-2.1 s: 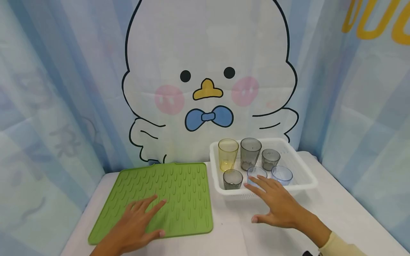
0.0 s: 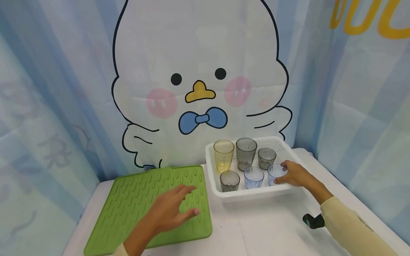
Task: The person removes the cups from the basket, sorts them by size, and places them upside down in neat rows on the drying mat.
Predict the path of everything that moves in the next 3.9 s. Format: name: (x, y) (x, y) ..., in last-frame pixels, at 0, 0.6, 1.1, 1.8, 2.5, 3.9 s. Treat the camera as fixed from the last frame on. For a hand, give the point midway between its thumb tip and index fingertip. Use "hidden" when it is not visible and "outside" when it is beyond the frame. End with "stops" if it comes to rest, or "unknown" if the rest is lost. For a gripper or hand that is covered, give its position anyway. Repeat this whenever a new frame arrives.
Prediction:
small blue cup: (277, 175) (274, 170) (259, 186) (240, 205) (233, 210) (229, 214)
left hand: (200, 197) (219, 185) (233, 187) (239, 205) (233, 209) (217, 210)
right hand: (278, 174) (274, 167) (259, 185) (240, 205) (228, 219) (238, 209)

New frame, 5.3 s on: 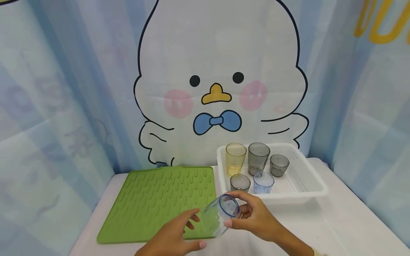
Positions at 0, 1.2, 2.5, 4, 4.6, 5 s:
small blue cup: (221, 215) (204, 201) (159, 178) (148, 173) stops
left hand: (205, 225) (121, 228) (118, 230) stops
right hand: (227, 207) (206, 194) (158, 172) (150, 167) (152, 165) (157, 164)

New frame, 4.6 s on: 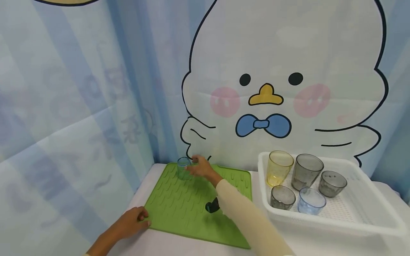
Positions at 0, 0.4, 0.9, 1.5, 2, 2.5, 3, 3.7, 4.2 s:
left hand: (152, 219) (152, 220) (153, 220) (154, 221) (155, 222) (155, 223) (154, 222) (155, 223) (161, 218)
right hand: (190, 161) (195, 160) (206, 168) (239, 191) (281, 196) (315, 189) (318, 193) (314, 199) (319, 194)

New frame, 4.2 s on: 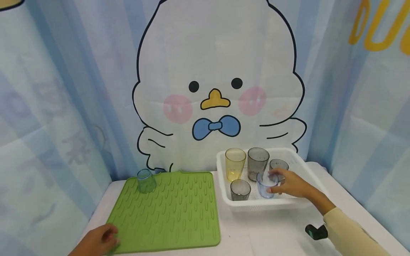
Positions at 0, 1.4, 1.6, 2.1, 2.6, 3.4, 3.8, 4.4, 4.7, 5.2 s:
small blue cup: (267, 185) (232, 216) (227, 222) (218, 233) (217, 238) (212, 236) (209, 233) (209, 236) stops
left hand: (122, 236) (200, 219) (207, 222) (216, 229) (217, 234) (212, 232) (206, 229) (200, 230) (200, 231) (202, 239)
right hand: (268, 180) (234, 212) (229, 219) (222, 232) (220, 234) (209, 242) (216, 240) (221, 234) (221, 231) (218, 229)

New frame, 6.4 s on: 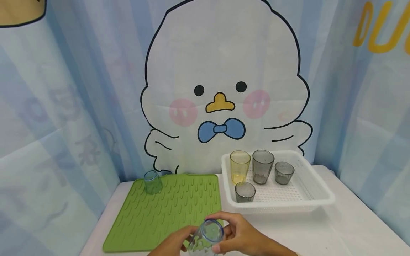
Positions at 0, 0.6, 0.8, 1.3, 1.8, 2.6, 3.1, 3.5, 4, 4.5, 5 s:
small blue cup: (206, 239) (201, 239) (202, 238) (204, 232) (201, 222) (180, 201) (174, 189) (173, 183) (170, 181) stops
left hand: (201, 240) (193, 241) (184, 248) (154, 241) (125, 238) (123, 239) stops
right hand: (211, 232) (207, 233) (207, 231) (209, 223) (204, 212) (181, 191) (175, 178) (173, 174) (171, 173) (172, 171) (172, 166)

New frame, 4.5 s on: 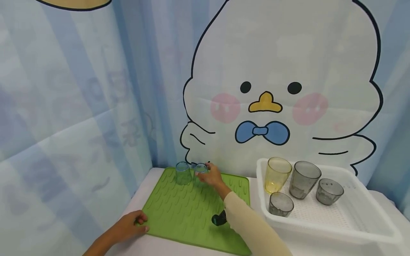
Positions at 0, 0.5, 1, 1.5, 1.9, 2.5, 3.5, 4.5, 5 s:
small gray cup: (281, 205) (281, 205) (281, 205) (281, 205) (281, 205) (281, 205) (288, 201) (273, 220) (254, 243)
left hand: (151, 223) (151, 224) (151, 224) (151, 224) (152, 224) (151, 225) (159, 222) (212, 221) (240, 238)
right hand: (203, 166) (204, 162) (211, 175) (254, 190) (285, 189) (286, 202) (290, 196) (274, 215) (259, 239)

